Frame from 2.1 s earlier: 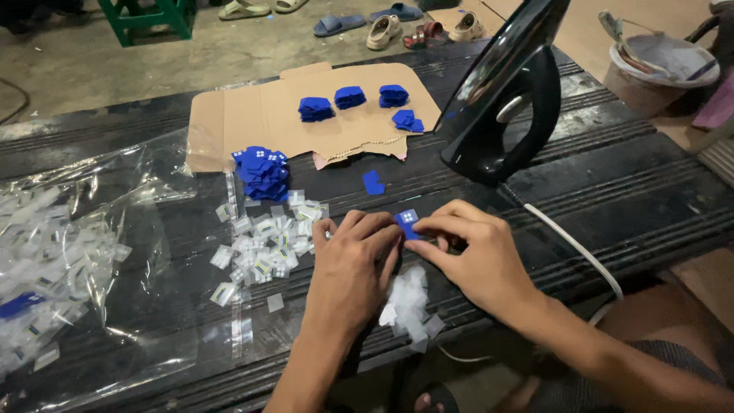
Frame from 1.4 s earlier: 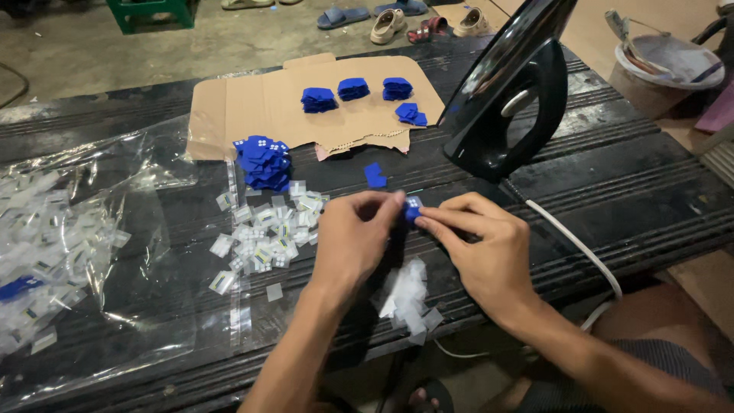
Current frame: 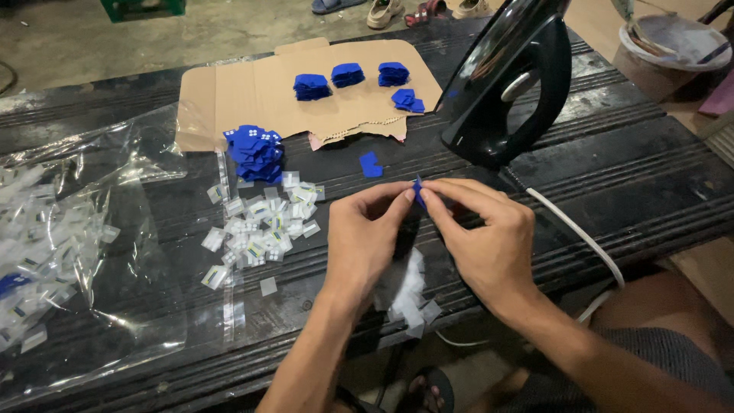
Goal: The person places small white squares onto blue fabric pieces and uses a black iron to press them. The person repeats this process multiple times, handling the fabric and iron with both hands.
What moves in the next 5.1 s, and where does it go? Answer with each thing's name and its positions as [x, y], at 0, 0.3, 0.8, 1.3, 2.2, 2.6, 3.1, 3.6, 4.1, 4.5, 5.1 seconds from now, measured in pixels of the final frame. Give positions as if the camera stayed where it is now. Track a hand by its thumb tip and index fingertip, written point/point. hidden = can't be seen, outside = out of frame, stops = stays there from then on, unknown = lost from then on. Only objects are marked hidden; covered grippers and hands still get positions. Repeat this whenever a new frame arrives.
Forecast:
small blue fabric piece: [419, 192] [419, 195] [422, 195] [421, 197] [403, 192] [406, 190] [351, 138] [267, 126] hidden hidden hidden
small blue fabric piece: [370, 165] [370, 165] [370, 165] [370, 165] [370, 165] [370, 165] [370, 165] [370, 165] [370, 165] [370, 164] [390, 187]
translucent white square film: [417, 182] [416, 183] [418, 183] [421, 184] [429, 256] [413, 261] hidden hidden hidden hidden hidden
left hand: [414, 194]/[420, 183] [410, 197]/[416, 185] [420, 194]/[419, 188] [414, 199]/[415, 189] [392, 194]/[393, 179] [393, 193]/[390, 182] [335, 138]/[334, 131] [256, 116]/[258, 107] [256, 90]/[268, 98] [371, 210]/[361, 241] [369, 246]/[365, 228]
right hand: [422, 189]/[420, 184] [426, 187]/[420, 183] [431, 186]/[424, 182] [434, 186]/[427, 183] [432, 249]/[431, 248] [419, 269]/[417, 248] [432, 239]/[429, 235] [429, 239]/[427, 232] [428, 230]/[424, 227] [380, 177]/[378, 160] [401, 201]/[398, 189]

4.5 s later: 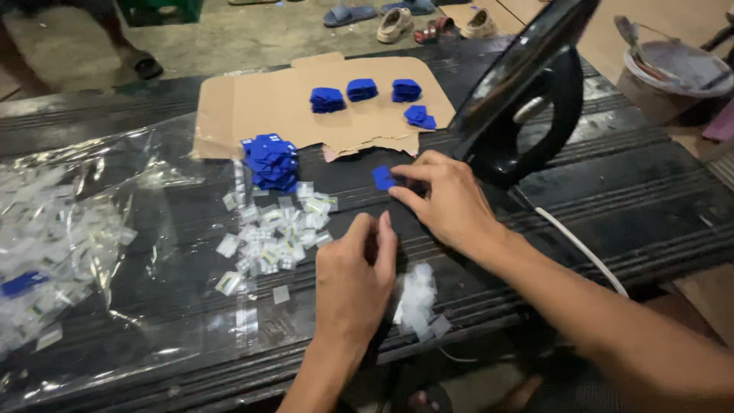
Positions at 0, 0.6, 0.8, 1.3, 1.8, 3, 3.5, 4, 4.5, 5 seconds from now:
small blue fabric piece: [383, 177] [406, 201] [406, 215] [413, 215] [421, 211] [421, 211] [421, 211] [421, 211] [421, 211] [419, 218]
small white square label: hidden hidden hidden hidden hidden [344, 203] [423, 215] [421, 216] [424, 216] [437, 196]
left hand: [386, 222]/[374, 253] [382, 257]/[377, 240] [365, 247]/[361, 239] [282, 230]/[279, 217] [270, 231]/[262, 229] [344, 204]/[344, 196] [423, 220]/[424, 208] [425, 215]/[426, 220] [418, 215]/[419, 217] [400, 219]/[413, 204]
right hand: [392, 190]/[390, 172] [414, 215]/[412, 203] [415, 235]/[415, 217] [418, 234]/[411, 216] [431, 217]/[427, 205] [432, 212]/[420, 204] [431, 216]/[431, 213] [425, 227]/[432, 232] [425, 226]/[423, 222] [448, 205]/[443, 200]

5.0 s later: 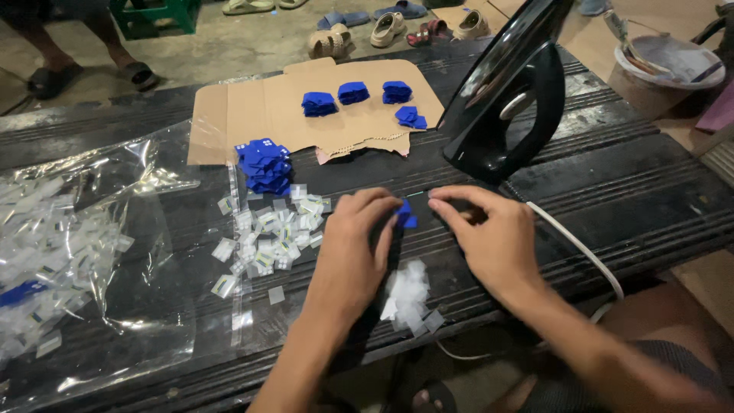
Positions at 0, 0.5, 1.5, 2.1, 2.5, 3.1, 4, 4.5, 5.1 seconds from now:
small white square label: [428, 195] [400, 206] stops
left hand: [390, 218]/[403, 203] [390, 242]/[404, 231] [389, 239]/[404, 232] [389, 237]/[403, 233] [388, 238]/[404, 231] [391, 239]/[403, 231] [400, 243]/[413, 236] stops
right hand: [438, 203]/[434, 198] [406, 206]/[396, 204] [403, 209]/[392, 205] [408, 210]/[401, 193] [410, 212]/[403, 192] [411, 210]/[403, 190] [410, 209]/[402, 192] [413, 206]/[406, 188] [410, 210]/[401, 193]

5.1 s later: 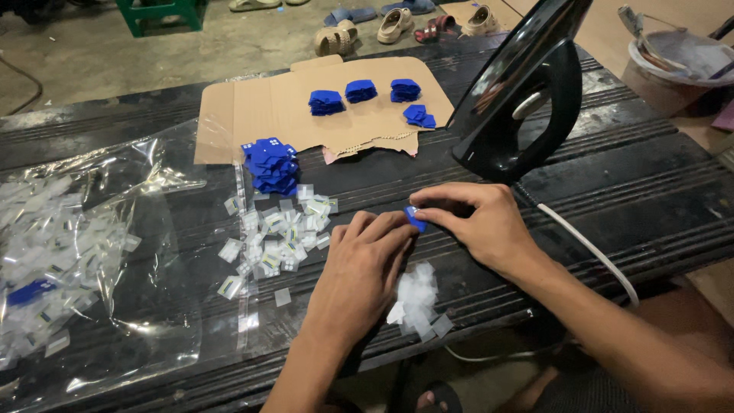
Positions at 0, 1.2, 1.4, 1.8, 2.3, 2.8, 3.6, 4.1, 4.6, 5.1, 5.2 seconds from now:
black clothes iron: [521, 95] [521, 95] [521, 95] [521, 95] [521, 95] [521, 95] [521, 98] [535, 87] [537, 177] [528, 194] [526, 194]
right hand: [418, 212]/[409, 195] [416, 216]/[410, 186] [416, 216]/[410, 187] [421, 201]/[413, 184] [450, 182]/[433, 170] [565, 89]/[617, 98] [555, 95]/[552, 119] [574, 43]/[573, 68] [482, 145]/[537, 111] [475, 174]/[517, 140] [475, 178]/[515, 141]

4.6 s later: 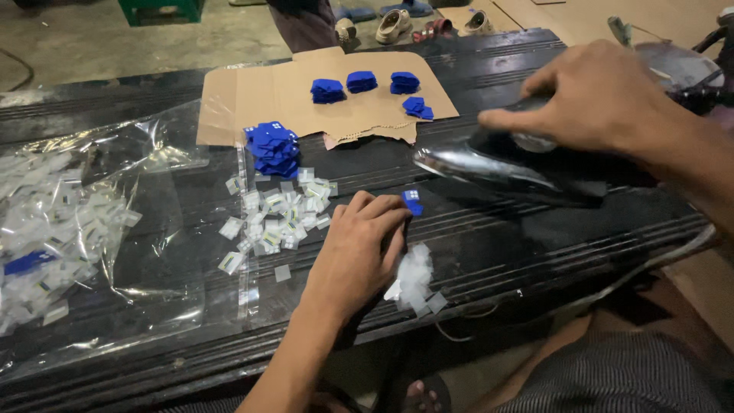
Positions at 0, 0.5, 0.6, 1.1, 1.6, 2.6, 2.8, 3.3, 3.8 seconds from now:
black clothes iron: [530, 161] [522, 177] stops
right hand: [480, 128]/[532, 99] [472, 157]/[512, 127] [473, 160]/[511, 128] [471, 160]/[509, 126] [472, 158]/[510, 132] [475, 152]/[510, 128] [472, 160]/[504, 127] [477, 160]/[508, 133] [479, 154]/[512, 123]

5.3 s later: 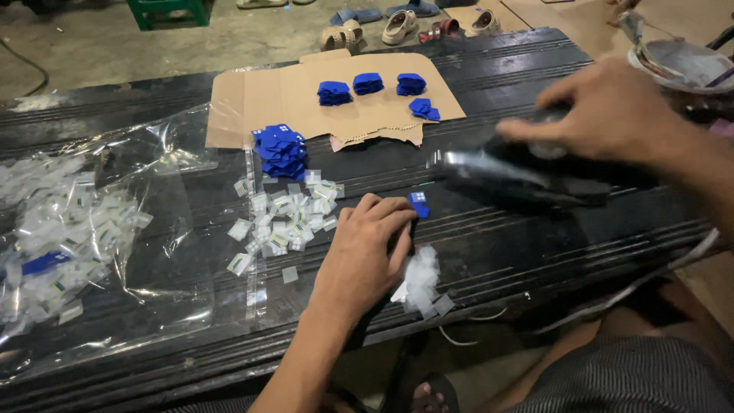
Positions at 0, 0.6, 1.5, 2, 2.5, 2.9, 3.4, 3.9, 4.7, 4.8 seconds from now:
black clothes iron: [544, 166] [538, 77] [523, 90] [521, 83] stops
small blue fabric piece: [419, 204] [419, 204] [419, 204] [419, 204] [418, 201] [417, 202] [415, 196] [427, 188] [438, 184] [437, 197]
small white square label: [419, 197] [419, 197] [419, 197] [419, 197] [417, 195] [417, 196] [416, 187] [425, 179] [438, 179] [434, 181]
left hand: [409, 230]/[417, 219] [412, 229]/[418, 218] [416, 229]/[423, 213] [411, 229]/[423, 216] [410, 225]/[424, 215] [404, 213]/[419, 203] [408, 189]/[410, 183] [418, 189]/[421, 181] [440, 189]/[438, 185] [429, 189]/[431, 185]
right hand: [502, 132]/[541, 111] [614, 32]/[587, 59] [586, 75]/[587, 70] [446, 202]/[440, 186] [429, 211]/[425, 197] [428, 212]/[422, 201] [423, 199]/[417, 193] [429, 193]/[428, 179] [446, 179]/[442, 177] [445, 181]/[440, 181]

